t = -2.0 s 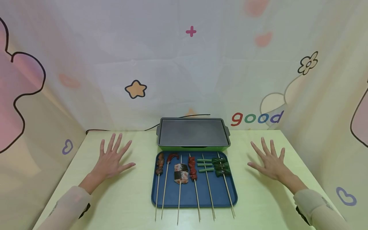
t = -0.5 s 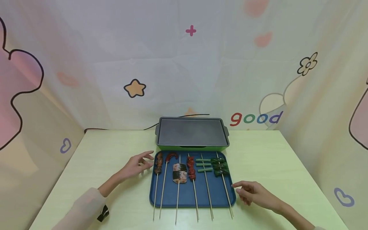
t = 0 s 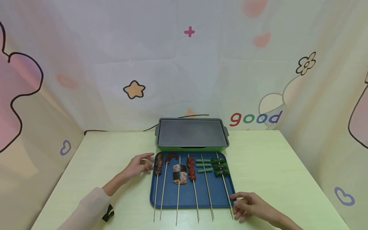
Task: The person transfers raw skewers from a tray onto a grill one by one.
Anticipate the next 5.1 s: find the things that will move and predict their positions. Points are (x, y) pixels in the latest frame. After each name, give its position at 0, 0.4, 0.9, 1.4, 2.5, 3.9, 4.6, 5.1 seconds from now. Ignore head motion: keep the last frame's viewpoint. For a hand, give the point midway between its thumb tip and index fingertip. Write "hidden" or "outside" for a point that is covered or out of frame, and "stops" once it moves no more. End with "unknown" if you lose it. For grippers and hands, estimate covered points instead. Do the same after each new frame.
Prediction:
green pepper skewer: (221, 171) (221, 171) (221, 170) (222, 169) (215, 138) (219, 133) stops
right hand: (230, 194) (227, 199) (229, 201) (233, 204) (221, 171) (224, 158) (222, 178) (216, 200)

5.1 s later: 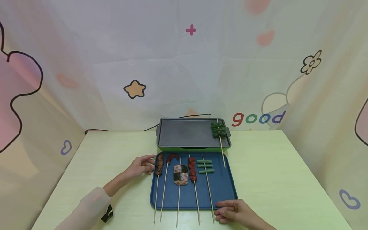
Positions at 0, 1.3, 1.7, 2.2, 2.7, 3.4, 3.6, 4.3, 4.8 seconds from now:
green bean skewer: (206, 171) (204, 167) (198, 163) (202, 143) (203, 138) (204, 135) stops
right hand: (217, 201) (216, 204) (213, 201) (209, 179) (208, 166) (208, 160) stops

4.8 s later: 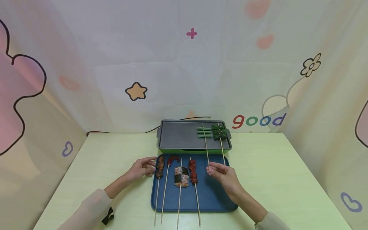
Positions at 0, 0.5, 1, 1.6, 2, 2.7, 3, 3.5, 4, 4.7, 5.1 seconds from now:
red meat skewer: (193, 176) (193, 176) (193, 176) (193, 176) (194, 175) (193, 172) (190, 162) (190, 139) (192, 138) (193, 135) (193, 134)
right hand: (210, 163) (210, 170) (207, 197) (201, 206) (202, 205) (205, 206) (201, 197) (193, 168) (194, 163) (196, 161) (206, 176)

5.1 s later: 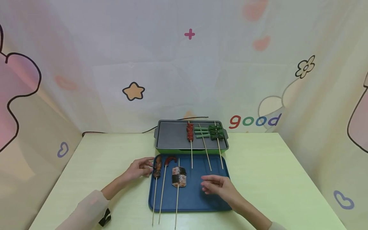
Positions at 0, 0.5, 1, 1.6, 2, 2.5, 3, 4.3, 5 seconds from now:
brown meat skewer: (157, 172) (157, 172) (157, 172) (157, 172) (157, 172) (158, 172) (157, 172) (151, 132) (163, 134)
left hand: (157, 161) (157, 163) (156, 183) (159, 197) (160, 197) (162, 198) (157, 202) (157, 163) (166, 156)
right hand: (204, 176) (230, 170) (228, 165) stops

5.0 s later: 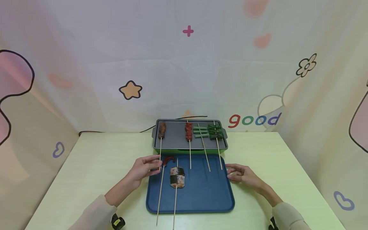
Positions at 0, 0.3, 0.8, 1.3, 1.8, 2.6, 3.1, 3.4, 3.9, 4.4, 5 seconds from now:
curved red octopus tentacle skewer: (164, 165) (164, 165) (164, 165) (164, 165) (164, 165) (164, 165) (165, 166) (169, 162) (169, 148) (169, 124) (168, 129)
left hand: (164, 156) (164, 155) (161, 156) (159, 175) (159, 202) (163, 202) (162, 205) (162, 206) (167, 195) (169, 167) (169, 154)

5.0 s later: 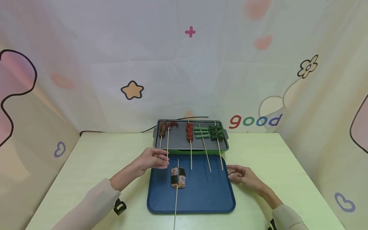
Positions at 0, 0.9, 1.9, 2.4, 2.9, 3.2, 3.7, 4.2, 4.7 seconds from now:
seaweed-wrapped meat skewer: (178, 181) (178, 181) (178, 181) (178, 181) (178, 180) (178, 180) (179, 168) (179, 144) (179, 140)
left hand: (170, 154) (167, 158) (177, 213) (178, 207) (179, 206) (177, 207) (177, 200) (179, 171) (179, 160)

